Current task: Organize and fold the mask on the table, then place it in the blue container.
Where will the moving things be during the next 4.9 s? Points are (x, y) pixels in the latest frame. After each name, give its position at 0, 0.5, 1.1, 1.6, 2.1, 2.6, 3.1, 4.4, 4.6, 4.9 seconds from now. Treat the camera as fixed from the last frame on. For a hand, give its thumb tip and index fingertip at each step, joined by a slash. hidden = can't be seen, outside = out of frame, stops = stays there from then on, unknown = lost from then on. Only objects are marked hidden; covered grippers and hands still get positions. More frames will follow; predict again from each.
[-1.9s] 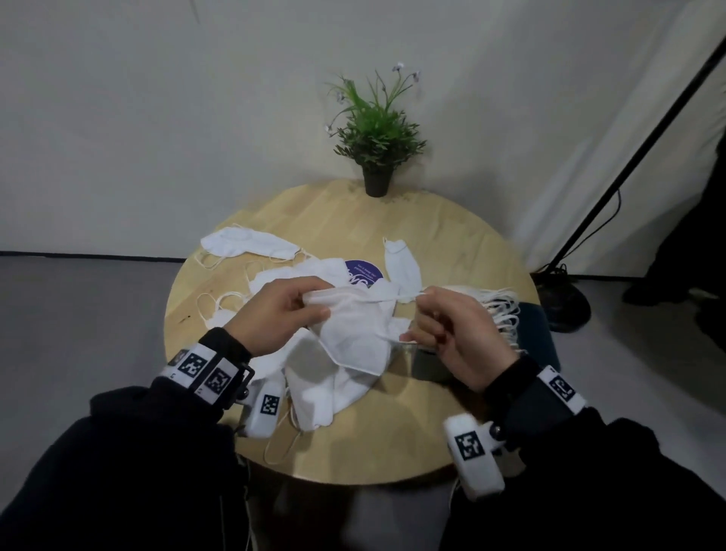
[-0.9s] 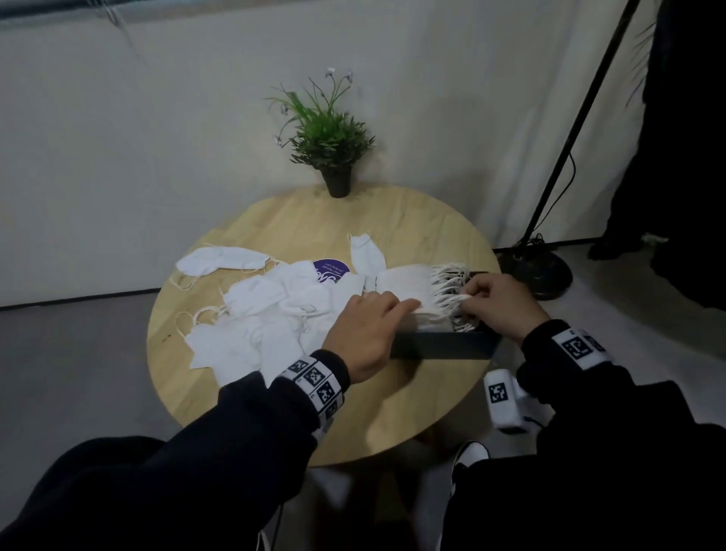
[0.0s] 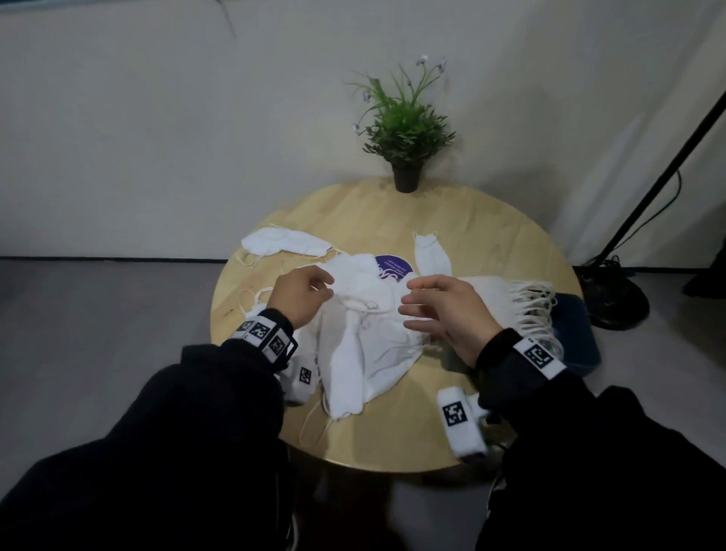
white folded mask: (386, 298) (366, 288) (374, 256) (380, 268) (373, 273) (383, 275) (388, 300) (359, 315) (360, 319) (383, 322)
white folded mask: hidden hidden hidden hidden hidden (319, 295) (317, 290) (351, 324) (351, 327) (377, 331)
left hand: (330, 292)/(333, 285) (316, 288)/(306, 266) (317, 242)/(322, 241) (342, 268)/(332, 259) (335, 294)/(324, 264) (328, 296)/(316, 268) (320, 286)/(316, 278) (340, 293)/(354, 279) (344, 284)/(357, 276) (362, 297)/(374, 282)
right hand: (413, 297)/(409, 290) (371, 305)/(387, 291) (395, 270)/(398, 266) (410, 289)/(396, 277) (419, 294)/(392, 269) (397, 293)/(403, 271) (398, 292)/(403, 278) (378, 274)/(386, 301) (380, 313)/(390, 320) (404, 316)/(407, 304)

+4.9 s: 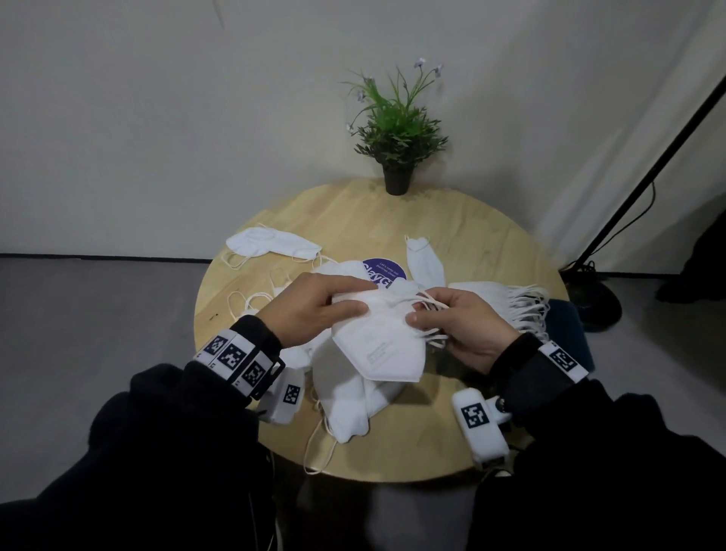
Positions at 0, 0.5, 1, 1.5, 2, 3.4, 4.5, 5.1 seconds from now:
white folded mask: (386, 329) (500, 326) (500, 323) (500, 339) (495, 341) hidden hidden hidden
white folded mask: (379, 339) (495, 334) (495, 333) (496, 345) (491, 347) hidden hidden hidden
long white mask: hidden hidden hidden hidden hidden hidden (317, 292) (299, 333)
long white mask: (343, 398) hidden hidden hidden hidden hidden (359, 378) (369, 357)
left hand: (363, 303)/(375, 288) (462, 306)/(459, 301) (467, 300)/(462, 297) (480, 344)/(475, 338) (473, 342)/(480, 335) (507, 376)/(486, 289) (316, 287)/(304, 248) (295, 337)/(300, 315)
right hand: (406, 323)/(410, 311) (556, 335)/(549, 298) (558, 317)/(551, 307) (543, 350)/(534, 341) (538, 308)/(539, 332) (522, 285)/(495, 309) (370, 369)/(393, 313) (406, 270)/(417, 271)

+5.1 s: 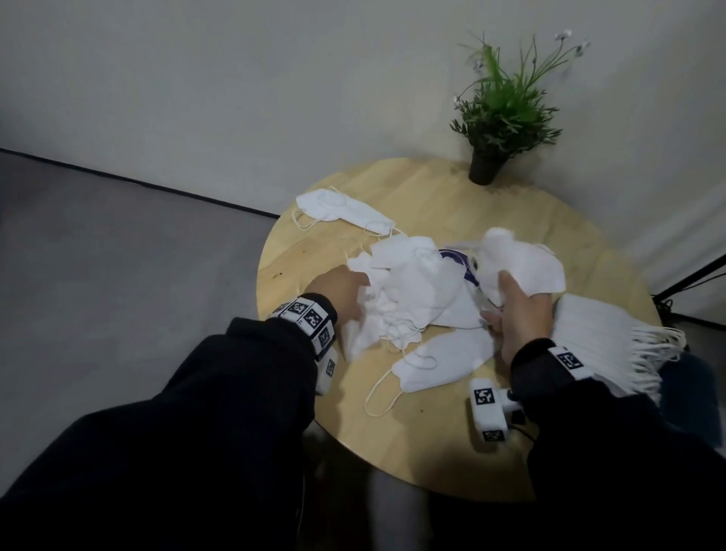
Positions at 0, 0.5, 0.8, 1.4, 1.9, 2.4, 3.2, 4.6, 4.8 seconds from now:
white folded mask: hidden hidden (406, 250) (406, 250) (406, 250) (405, 245) (383, 193) (457, 270) (447, 262)
white folded mask: hidden hidden hidden hidden hidden (461, 297) (474, 270) (444, 299) (437, 294)
long white mask: (363, 312) (362, 255) (338, 265) (368, 304) (359, 302) (321, 268) stops
left hand: (360, 317)/(367, 294) (365, 245)/(331, 235) (341, 271)/(315, 240) (390, 277)/(361, 267) (363, 274)/(357, 264) (423, 272)/(434, 254) (389, 218)/(373, 199) (410, 271)/(440, 276) (407, 263)/(434, 269)
right hand: (500, 273)/(508, 277) (448, 320)/(480, 288) (485, 281)/(495, 277) (467, 295)/(507, 260) (450, 315)/(465, 289) (467, 290)/(461, 291) (459, 263)/(473, 260) (468, 277)/(452, 284) (486, 263)/(450, 286)

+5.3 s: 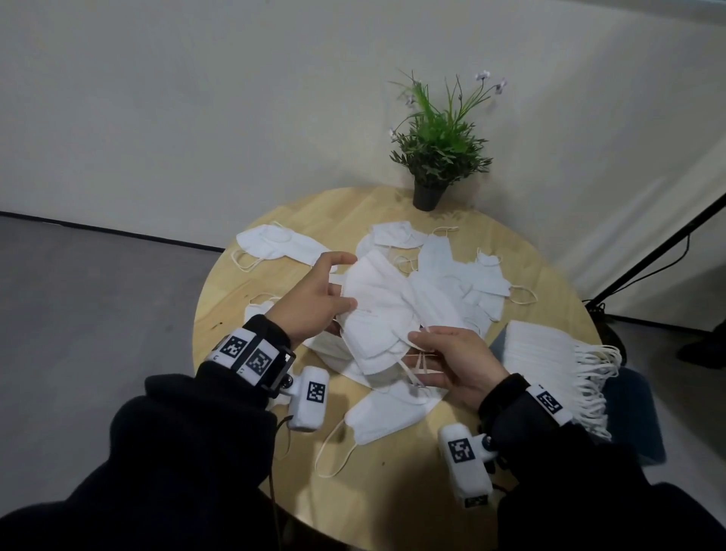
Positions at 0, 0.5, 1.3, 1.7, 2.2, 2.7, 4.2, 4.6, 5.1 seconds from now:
white folded mask: (377, 293) (352, 270) (366, 301) (381, 315) (405, 324) (414, 327) (391, 314) (383, 328) (391, 349)
white folded mask: (380, 335) (385, 320) (366, 319) (378, 326) (401, 331) (409, 335) (389, 323) (384, 333) (392, 352)
white folded mask: (263, 241) (263, 241) (263, 241) (263, 241) (260, 237) (288, 270) (384, 308) (379, 329) (387, 354)
long pale mask: (305, 249) (305, 249) (305, 249) (305, 249) (305, 249) (348, 268) (345, 277) stops
left hand: (351, 302)/(357, 264) (342, 273)/(356, 273) (343, 299)/(353, 259) (348, 324)/(375, 281) (275, 251)/(277, 241) (298, 280)/(290, 250) (368, 316)/(370, 281) (360, 340)/(380, 285) (373, 340)/(389, 312)
right hand: (407, 338)/(407, 340) (411, 332)/(411, 326) (413, 332)/(407, 335) (410, 311)/(428, 300) (418, 328)/(414, 326) (427, 326)/(424, 326) (403, 348)/(409, 352) (432, 318)/(435, 330) (415, 353)/(416, 345)

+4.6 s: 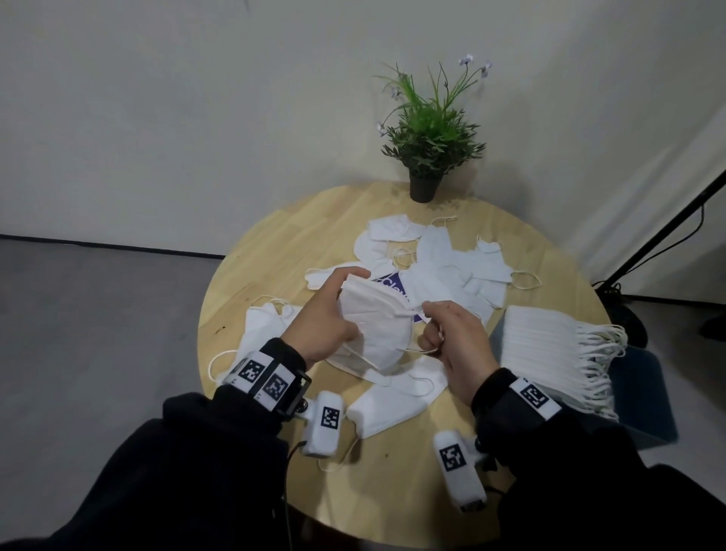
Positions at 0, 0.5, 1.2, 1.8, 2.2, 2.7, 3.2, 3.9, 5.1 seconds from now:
white folded mask: (378, 322) (388, 342) (394, 398) (412, 315) (543, 359) (563, 362) (574, 385) hidden hidden
white folded mask: (378, 326) (388, 345) (396, 402) (414, 318) (542, 363) (562, 365) (573, 387) hidden hidden
white folded mask: (374, 323) (384, 348) (398, 408) (418, 322) (574, 382) (599, 384) (616, 410) hidden hidden
left hand: (355, 335)/(371, 278) (369, 333)/(383, 305) (366, 382)/(375, 368) (393, 336)/(393, 334) (488, 351)/(505, 348) (524, 355)/(546, 342) (548, 398)/(569, 368) (513, 351)/(502, 339) (544, 396)/(540, 304)
right hand: (425, 308)/(428, 320) (411, 344)/(411, 336) (474, 343)/(475, 323) (533, 375)/(543, 392) (570, 385)/(546, 367) (592, 389)/(591, 382) (637, 375)/(638, 379) (571, 327)/(548, 345) (598, 315)/(577, 339)

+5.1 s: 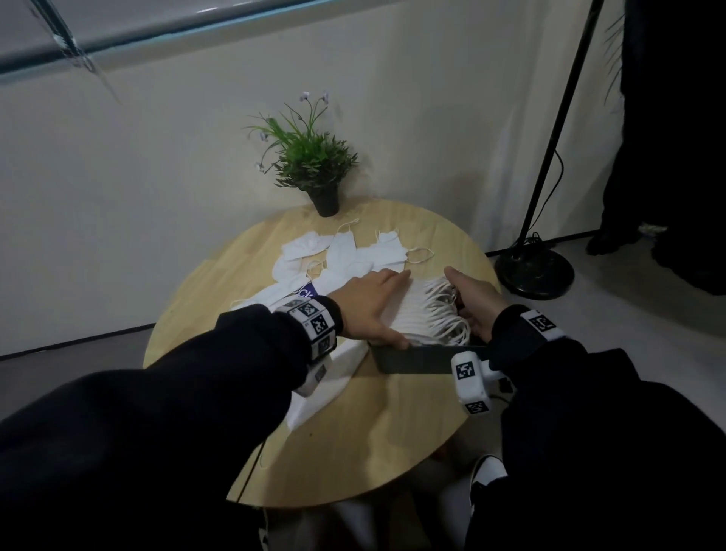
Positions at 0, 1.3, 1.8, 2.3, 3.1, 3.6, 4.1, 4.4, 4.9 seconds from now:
long white mask: hidden (207, 389) (215, 348) (199, 318) (199, 290) (275, 298) (269, 320) (264, 314) (262, 353)
long white mask: hidden (301, 368) (296, 343) (311, 300) (298, 298) (302, 280) (300, 294) (291, 307) (266, 355)
left hand: (410, 342)/(402, 271) (199, 369)/(194, 363) (188, 337)/(180, 319) (182, 313)/(170, 302) (172, 301)/(173, 307) (266, 333)/(263, 325) (254, 322)/(253, 318) (242, 313)/(248, 303) (249, 359)/(252, 340)
right hand: (442, 265)/(444, 289) (307, 377)/(294, 364) (292, 352)/(301, 335) (312, 297)/(325, 288) (290, 306)/(297, 310) (283, 313)/(285, 307) (284, 308)/(286, 305) (280, 320)/(279, 318) (320, 295)/(320, 307)

